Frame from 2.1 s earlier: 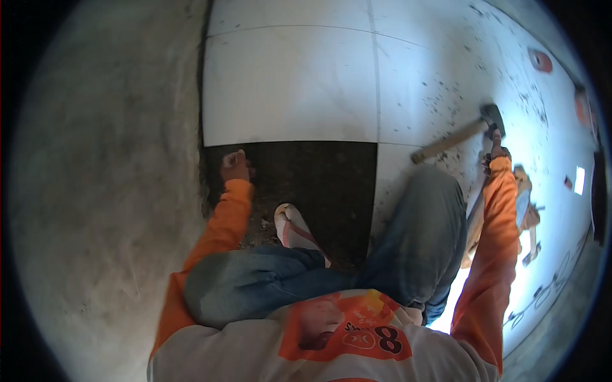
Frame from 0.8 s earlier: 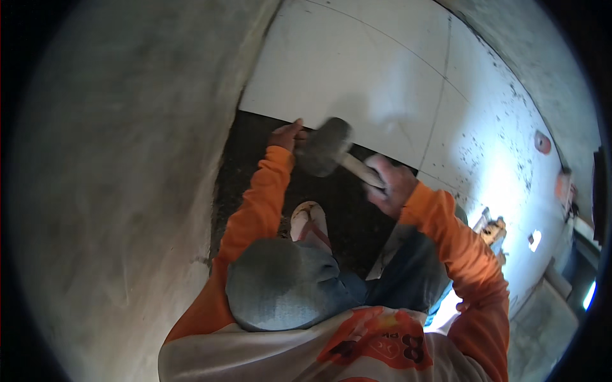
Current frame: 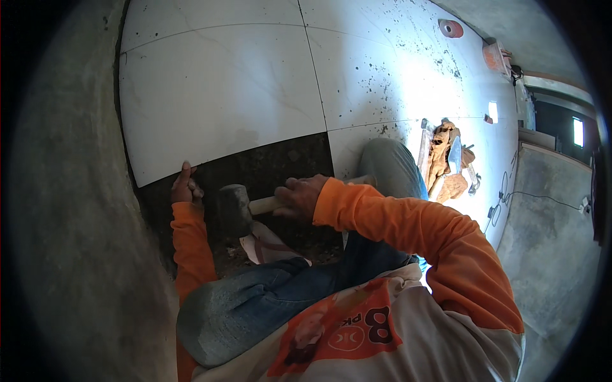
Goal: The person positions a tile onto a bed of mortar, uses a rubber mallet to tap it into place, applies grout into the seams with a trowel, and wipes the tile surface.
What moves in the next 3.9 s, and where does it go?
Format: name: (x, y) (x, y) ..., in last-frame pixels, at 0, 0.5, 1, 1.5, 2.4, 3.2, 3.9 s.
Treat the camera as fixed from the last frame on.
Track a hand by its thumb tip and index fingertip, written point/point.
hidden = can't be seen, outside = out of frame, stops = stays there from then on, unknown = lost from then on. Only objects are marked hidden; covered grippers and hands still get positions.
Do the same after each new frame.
rubber mallet with wooden handle: (256, 206) (288, 180) (275, 219) (304, 238) (208, 153) (285, 120) (285, 60)
left hand: (186, 161)/(194, 168) (187, 159)/(194, 165) (239, 184)/(265, 191) (267, 187)/(280, 198) (197, 157)/(202, 163) (207, 153)/(211, 159) (217, 190)/(224, 194)
right hand: (279, 212)/(284, 193) (304, 189)/(307, 173) (302, 237)/(310, 216) (287, 245)/(261, 208) (229, 180)/(239, 167) (271, 162)/(287, 151) (276, 79)/(290, 85)

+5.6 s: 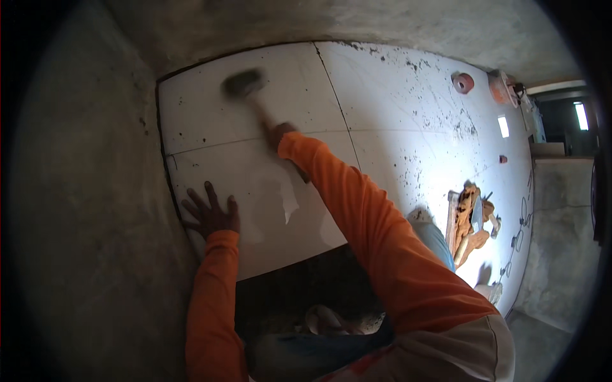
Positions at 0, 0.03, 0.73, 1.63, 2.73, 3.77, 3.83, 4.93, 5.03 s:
rubber mallet with wooden handle: (255, 103) (279, 89) (178, 139) (282, 83) (376, 98) (416, 97) stops
left hand: (231, 197)/(208, 181) (233, 196)/(211, 180) (238, 196)/(217, 177) (249, 193)/(229, 173) (263, 186)/(240, 166) (273, 180)/(241, 167) stops
right hand: (243, 129)/(259, 111) (245, 127)/(262, 108) (218, 154)/(231, 140) (277, 147)/(278, 122) (358, 135)/(374, 131) (356, 130)/(350, 118) (373, 137)/(368, 125) (338, 92)/(354, 76) (304, 119)/(319, 96)

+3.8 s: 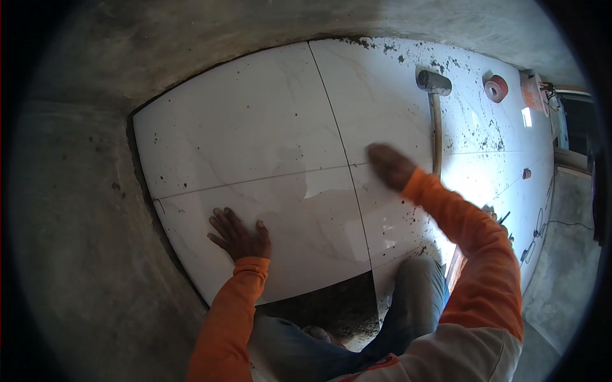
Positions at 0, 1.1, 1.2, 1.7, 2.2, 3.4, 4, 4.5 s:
left hand: (259, 221)/(225, 209) (259, 220)/(228, 206) (256, 222)/(225, 208) (257, 223)/(226, 209) (258, 221)/(226, 207) (259, 218)/(227, 204) (268, 258)/(245, 244) (317, 275)/(297, 260)
right hand: (377, 167)/(371, 151) (336, 107)/(357, 85) (293, 148)/(311, 116) (321, 173)/(346, 146) (294, 66)/(310, 44) (374, 173)/(400, 158) (338, 256)/(362, 235) (341, 285)/(362, 264)

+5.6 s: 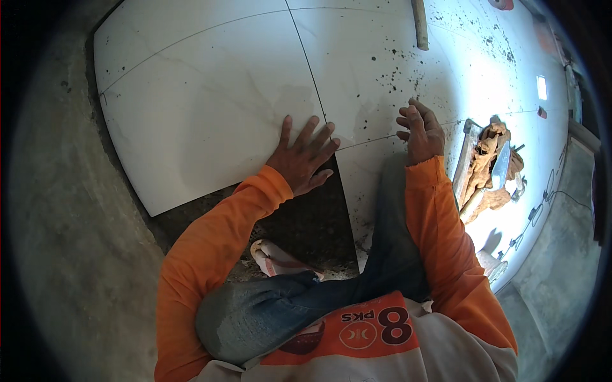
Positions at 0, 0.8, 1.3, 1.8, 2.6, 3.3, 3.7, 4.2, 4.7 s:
left hand: (327, 171)/(335, 139) (324, 179)/(335, 148) (312, 98)/(315, 66) (299, 56)/(298, 29) outside outside (169, 144)/(144, 137) (125, 44)/(113, 67) outside
right hand: (412, 107)/(411, 103) (406, 106)/(401, 105) (407, 108)/(401, 106) (348, 79)/(350, 70) (344, 80)/(351, 75) (346, 81)/(351, 74) (349, 73)/(356, 66) (355, 73)/(365, 67) (352, 76)/(361, 68)

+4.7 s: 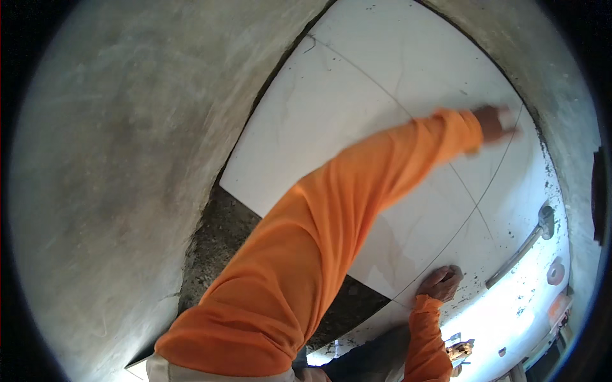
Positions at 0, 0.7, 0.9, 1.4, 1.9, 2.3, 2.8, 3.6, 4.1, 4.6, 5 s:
rubber mallet with wooden handle: (533, 239) (533, 239) (533, 239) (529, 232) outside (476, 48) outside (514, 87) (532, 261) (438, 342) (430, 345)
left hand: (457, 62)/(432, 32) (526, 177)/(525, 145) (503, 323)/(520, 307) (270, 148)/(260, 122) (267, 139)/(250, 122) (276, 139)/(261, 123) (271, 137)/(255, 120) (278, 141)/(260, 123) (285, 138)/(265, 116) (298, 290)/(307, 283) (299, 270)/(302, 252)
right hand: (446, 266)/(453, 265) (438, 268)/(445, 267) (431, 267)/(439, 265) (513, 246)/(515, 256) (494, 105)/(501, 100) (423, 94)/(429, 110) (419, 65)/(412, 87) (477, 119)/(457, 133) (502, 289)/(493, 291) (410, 362)/(413, 354) (399, 358)/(401, 355)

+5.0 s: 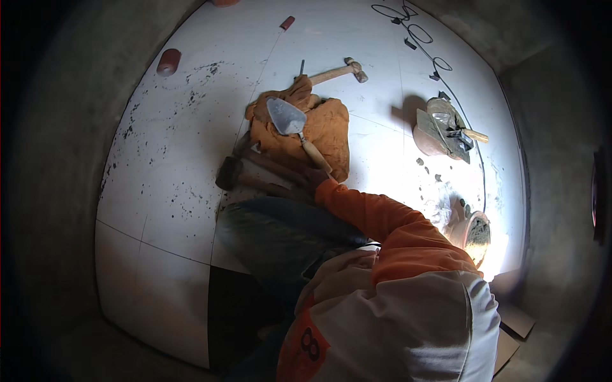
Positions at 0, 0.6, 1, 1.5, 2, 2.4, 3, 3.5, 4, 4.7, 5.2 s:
mortar-covered pointed trowel with wooden handle: (457, 128) (457, 128) (459, 127) (462, 119) (472, 136) (478, 139) (491, 141) (487, 133) (463, 114) (477, 115) (452, 145)
rectangular plastering float: (442, 137) (442, 137) (442, 137) (442, 137) (442, 137) (432, 147) (460, 102) (466, 65) (447, 114) (441, 111) (436, 112)
left hand: (226, 328)/(222, 325) (197, 342)/(187, 344) (203, 315)/(202, 317) (296, 189)/(285, 189) (432, 148)/(431, 135) (456, 150)/(456, 140) (480, 88)/(472, 85) (478, 51)/(482, 61) (460, 80)/(467, 93) (455, 87)/(462, 99) (457, 86)/(463, 98)
right hand: (297, 188)/(301, 181) (471, 165)/(476, 166) (477, 136)/(478, 130) (482, 131)/(484, 125) (481, 165)/(478, 167) (481, 163)/(477, 167) (485, 156)/(478, 160) (485, 149)/(478, 145) (474, 143)/(472, 150) (473, 140)/(482, 141) (456, 172)/(462, 169)

